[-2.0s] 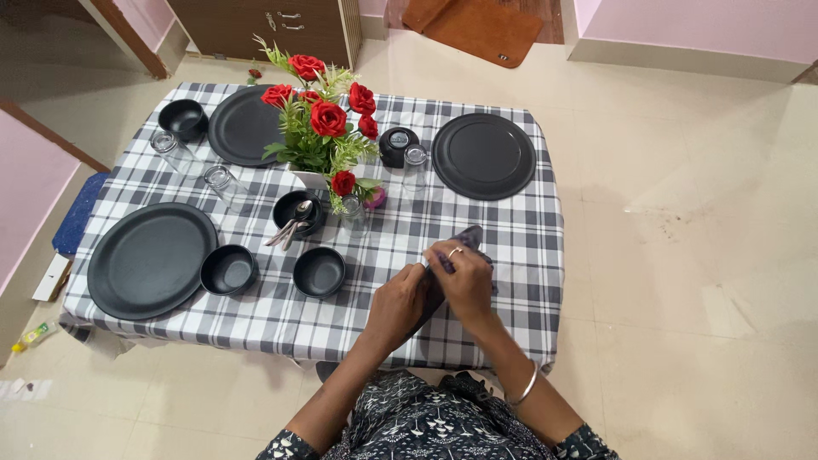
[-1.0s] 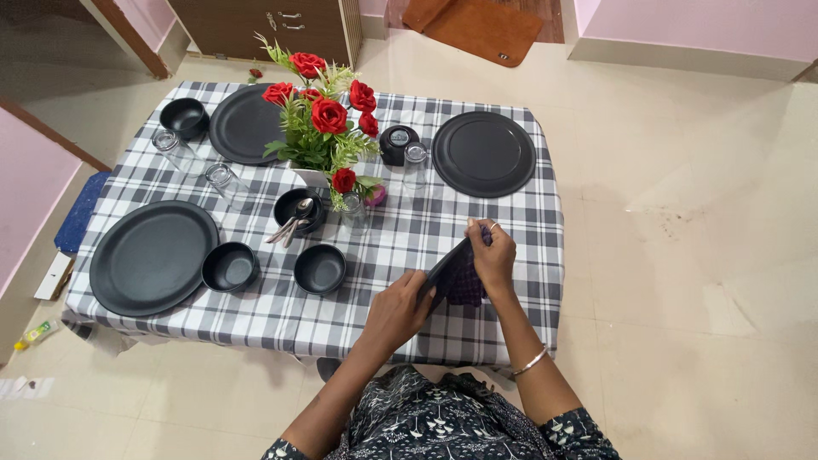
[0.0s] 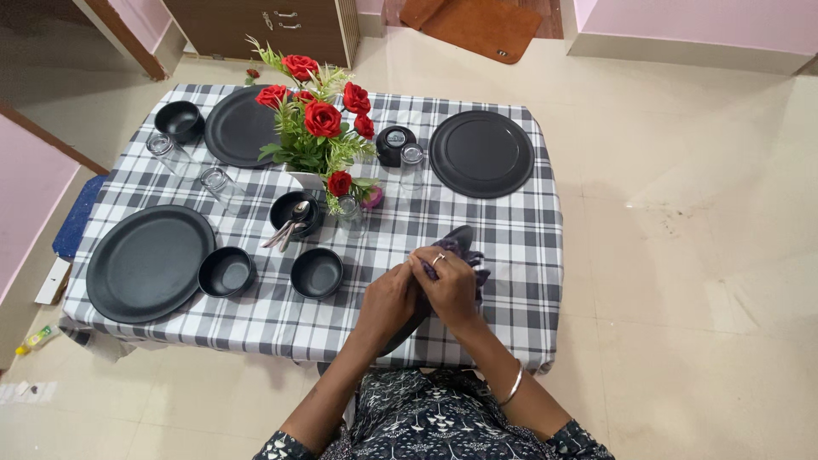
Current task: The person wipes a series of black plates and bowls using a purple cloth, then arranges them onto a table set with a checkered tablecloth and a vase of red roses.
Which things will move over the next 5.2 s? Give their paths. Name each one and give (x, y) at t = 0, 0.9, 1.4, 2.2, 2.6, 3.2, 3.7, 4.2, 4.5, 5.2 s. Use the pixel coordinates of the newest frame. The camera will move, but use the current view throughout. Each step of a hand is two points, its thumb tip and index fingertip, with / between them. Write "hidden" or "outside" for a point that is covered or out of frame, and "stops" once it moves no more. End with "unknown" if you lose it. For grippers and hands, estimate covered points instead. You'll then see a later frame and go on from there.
black plate: (422, 296) (416, 288) (417, 285) (435, 273) (405, 283) (398, 269) (394, 262) (393, 257) (356, 243) (365, 254)
purple checkered cloth: (465, 262) (428, 291) (422, 279) (474, 266) (433, 264) (427, 263) (421, 254) (402, 263) (415, 276) (428, 250)
left hand: (415, 279)/(412, 275) (407, 263)/(399, 266) (411, 262)/(402, 266) (415, 281)/(416, 269) (397, 277)/(393, 271) (355, 260)/(358, 272) (354, 262)/(355, 275) (343, 251)/(344, 265) (299, 247)/(303, 272) (325, 253)/(327, 267)
right hand: (414, 258)/(417, 254) (420, 257)/(428, 250) (419, 253)/(423, 243) (468, 223)/(469, 219) (441, 229)/(444, 221) (428, 215)/(434, 207) (417, 216)/(422, 207) (357, 281)/(351, 264) (377, 305)/(366, 289) (429, 202)/(437, 199)

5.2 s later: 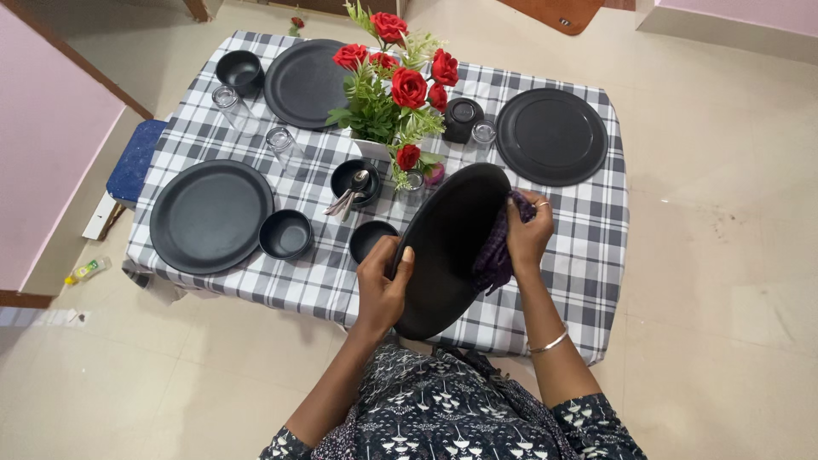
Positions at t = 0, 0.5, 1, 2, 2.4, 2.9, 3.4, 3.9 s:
black plate: (451, 250) (467, 267) (459, 288) (495, 289) (489, 273) (488, 275) (493, 271) (489, 282)
purple checkered cloth: (500, 247) (502, 237) (485, 261) (513, 250) (506, 251) (497, 262) (481, 275) (486, 269)
left hand: (410, 245)/(409, 259) (442, 258)/(433, 262) (453, 266)/(444, 269) (454, 263)/(459, 267) (452, 266)/(459, 270) (455, 267)/(457, 257) (455, 262)/(457, 259) (465, 274)/(463, 249)
right hand: (508, 197)/(518, 194) (508, 194)/(512, 187) (486, 213)/(491, 205) (491, 225)/(524, 200) (504, 213)/(519, 208) (501, 214)/(512, 218) (468, 247)/(479, 242) (489, 231)/(498, 226)

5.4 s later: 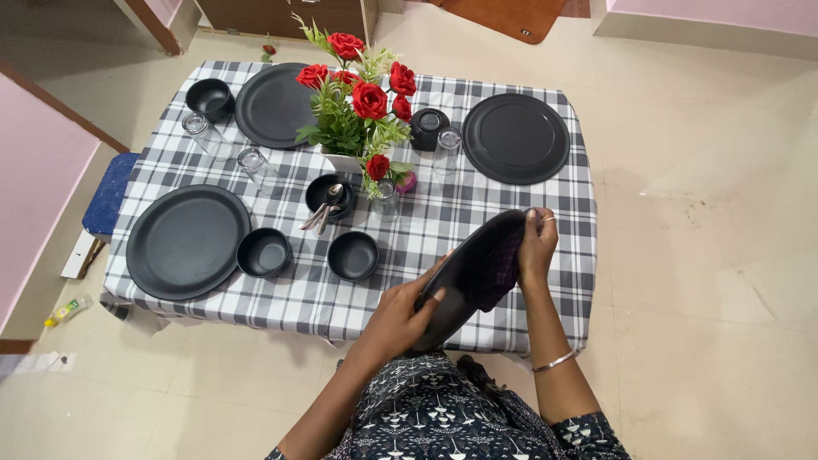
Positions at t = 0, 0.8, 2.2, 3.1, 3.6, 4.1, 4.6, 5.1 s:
black plate: (470, 276) (465, 264) (462, 270) (466, 277) (471, 286) (466, 290) (459, 285) (452, 290)
purple checkered cloth: (498, 268) (470, 266) (484, 274) (471, 259) (470, 262) (477, 258) (486, 252) (469, 277)
left hand: (442, 294)/(446, 259) (422, 255)/(429, 246) (436, 268)/(436, 246) (433, 266)/(432, 246) (441, 268)/(442, 254) (443, 273)/(444, 256) (448, 274)/(449, 254) (449, 278)/(447, 257)
right hand: (529, 211)/(521, 214) (429, 253)/(438, 252) (488, 217)/(495, 222) (471, 207)/(479, 211) (466, 209)/(475, 211) (476, 207)/(482, 208) (487, 204)/(489, 205) (464, 230)/(468, 229)

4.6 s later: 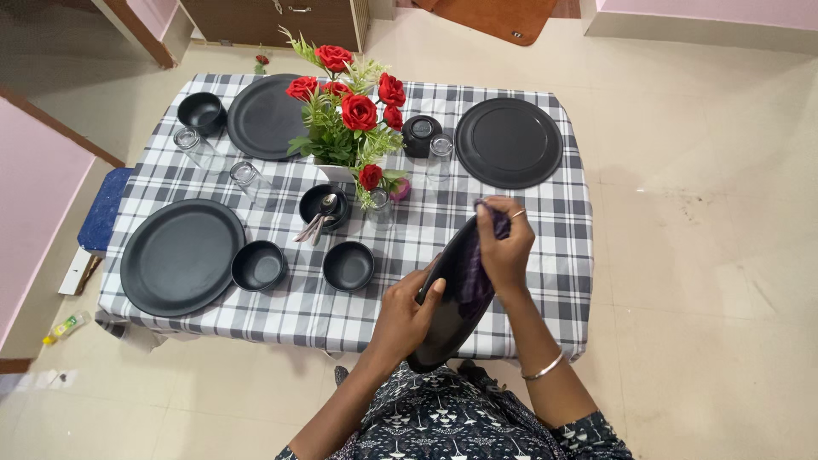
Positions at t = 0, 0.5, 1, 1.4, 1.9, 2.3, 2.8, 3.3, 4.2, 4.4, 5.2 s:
black plate: (455, 289) (448, 294) (463, 284) (466, 287) (458, 282) (449, 290) (462, 285) (463, 272) (459, 270) (461, 274) (456, 283)
purple checkered cloth: (482, 256) (465, 281) (497, 271) (481, 257) (468, 256) (459, 276) (472, 268) (486, 271) (474, 267) (491, 253) (449, 291)
left hand: (444, 278)/(445, 259) (444, 282)/(443, 261) (448, 296)/(448, 257) (425, 270)/(424, 251) (427, 269)/(421, 249) (442, 278)/(436, 257) (433, 271)/(430, 252) (416, 266)/(417, 247) (426, 272)/(426, 253) (437, 276)/(435, 253) (430, 276)/(427, 254)
right hand: (481, 207)/(483, 208) (459, 234)/(463, 233) (521, 211)/(518, 212) (431, 264)/(435, 250) (431, 255)/(433, 244) (464, 233)/(464, 224) (481, 218)/(488, 217) (493, 208)/(500, 209) (480, 213)/(487, 216) (509, 199)/(510, 196) (442, 237)/(442, 230)

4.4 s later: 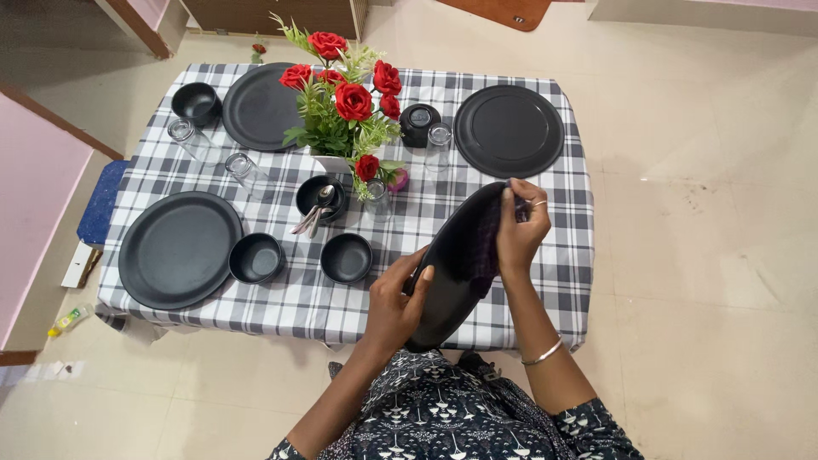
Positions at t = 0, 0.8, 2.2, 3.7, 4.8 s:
black plate: (458, 264) (453, 274) (457, 260) (476, 262) (437, 260)
purple checkered cloth: (488, 243) (445, 282) (475, 258) (507, 272) (484, 273)
left hand: (432, 267)/(431, 244) (426, 267)/(423, 245) (423, 258)/(424, 245) (430, 257)/(429, 241) (366, 233)/(378, 241)
right hand: (507, 188)/(508, 185) (438, 227)/(438, 220) (482, 190)/(487, 193) (524, 212)/(529, 213) (451, 348)/(442, 302)

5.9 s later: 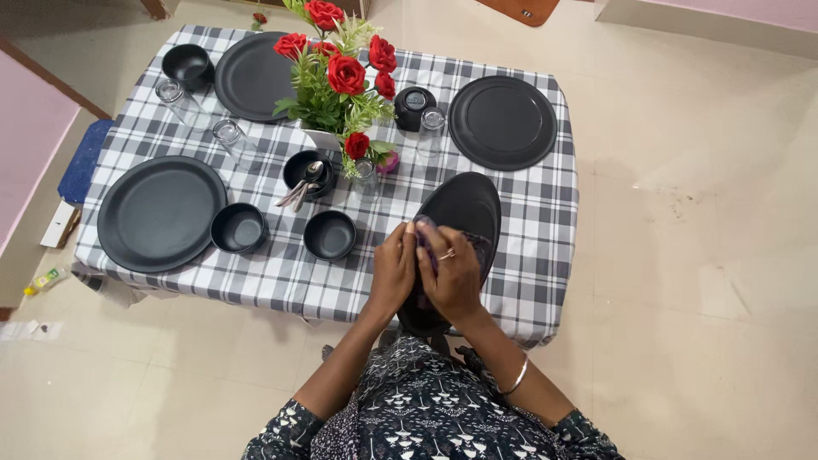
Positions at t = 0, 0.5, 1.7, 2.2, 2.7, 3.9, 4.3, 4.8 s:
purple checkered cloth: (444, 249) (448, 249) (495, 246) (485, 229) (477, 233) (523, 270) (520, 303) (511, 306)
left hand: (412, 226)/(413, 242) (423, 237)/(424, 252) (427, 252)/(421, 266) (434, 247)/(429, 254) (415, 238)/(418, 257) (361, 228)/(374, 248) (378, 253)/(388, 254) (401, 256)/(386, 262)
right hand: (420, 251)/(423, 230) (434, 239)/(442, 226) (502, 191)/(500, 183) (473, 205)/(483, 188) (474, 194)/(481, 186) (514, 227)/(515, 220) (536, 276)/(526, 248) (490, 268)/(496, 263)

